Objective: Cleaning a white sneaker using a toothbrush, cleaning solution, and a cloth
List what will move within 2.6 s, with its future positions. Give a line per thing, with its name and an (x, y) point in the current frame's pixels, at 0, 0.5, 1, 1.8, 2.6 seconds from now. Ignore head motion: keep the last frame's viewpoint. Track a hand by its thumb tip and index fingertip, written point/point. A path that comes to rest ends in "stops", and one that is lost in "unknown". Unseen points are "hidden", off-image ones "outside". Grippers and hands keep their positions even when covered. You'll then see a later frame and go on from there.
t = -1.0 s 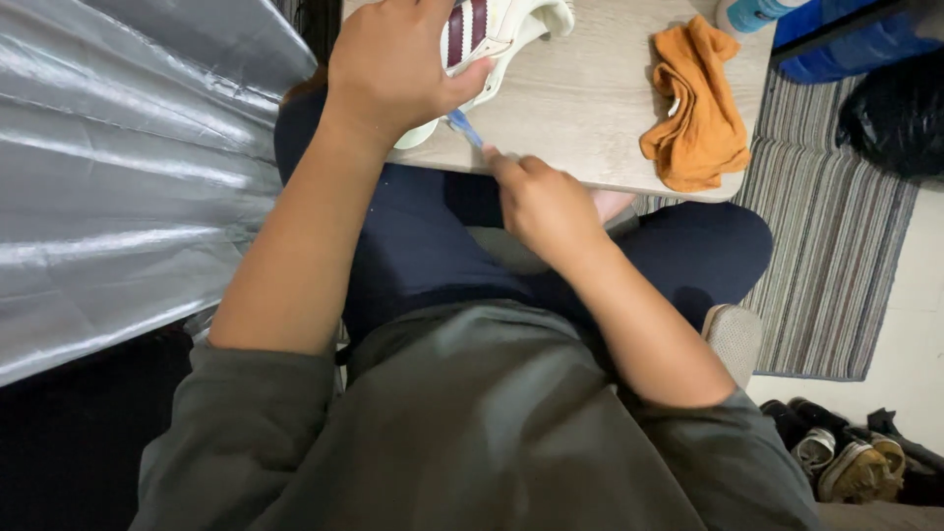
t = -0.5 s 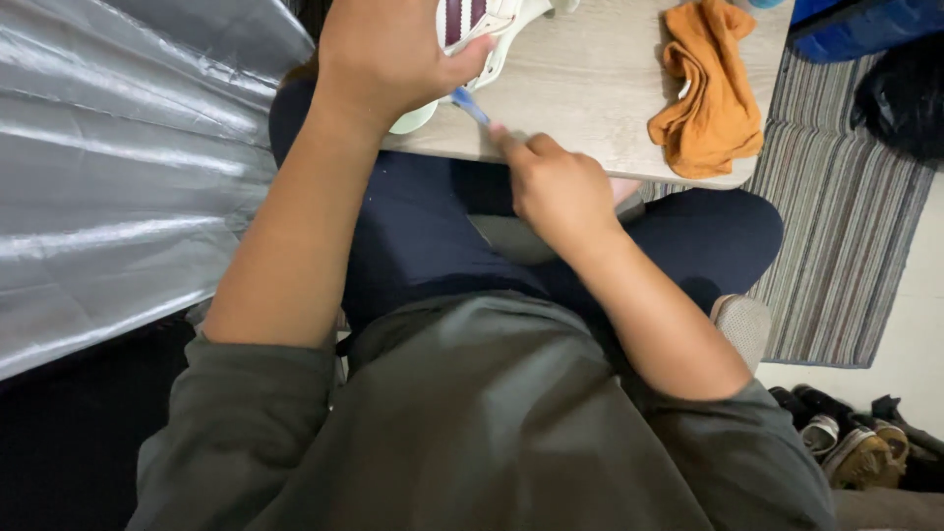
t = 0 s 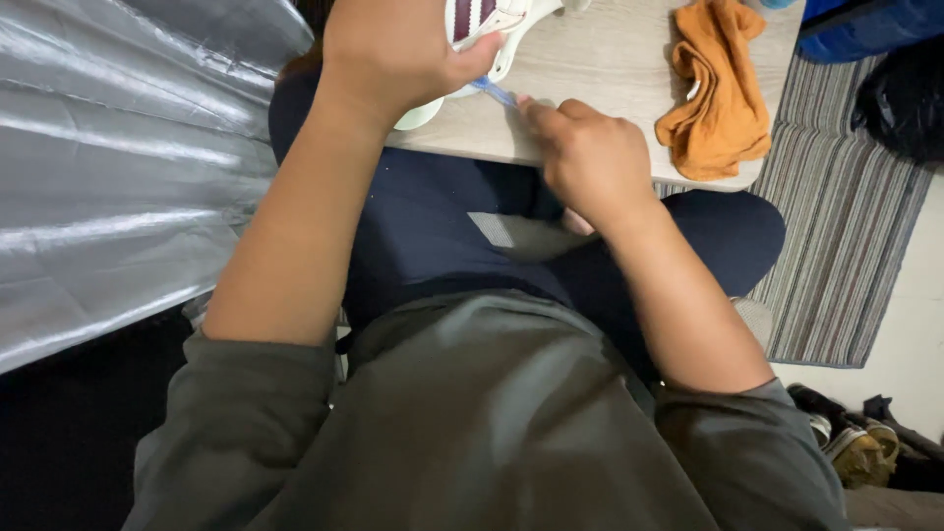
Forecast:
blue toothbrush: (506, 97) (507, 71) hidden hidden (522, 58)
right hand: (549, 142)/(518, 97) (543, 96)/(515, 72) (511, 88)/(498, 77) (535, 82)/(514, 68) (554, 80)/(527, 64)

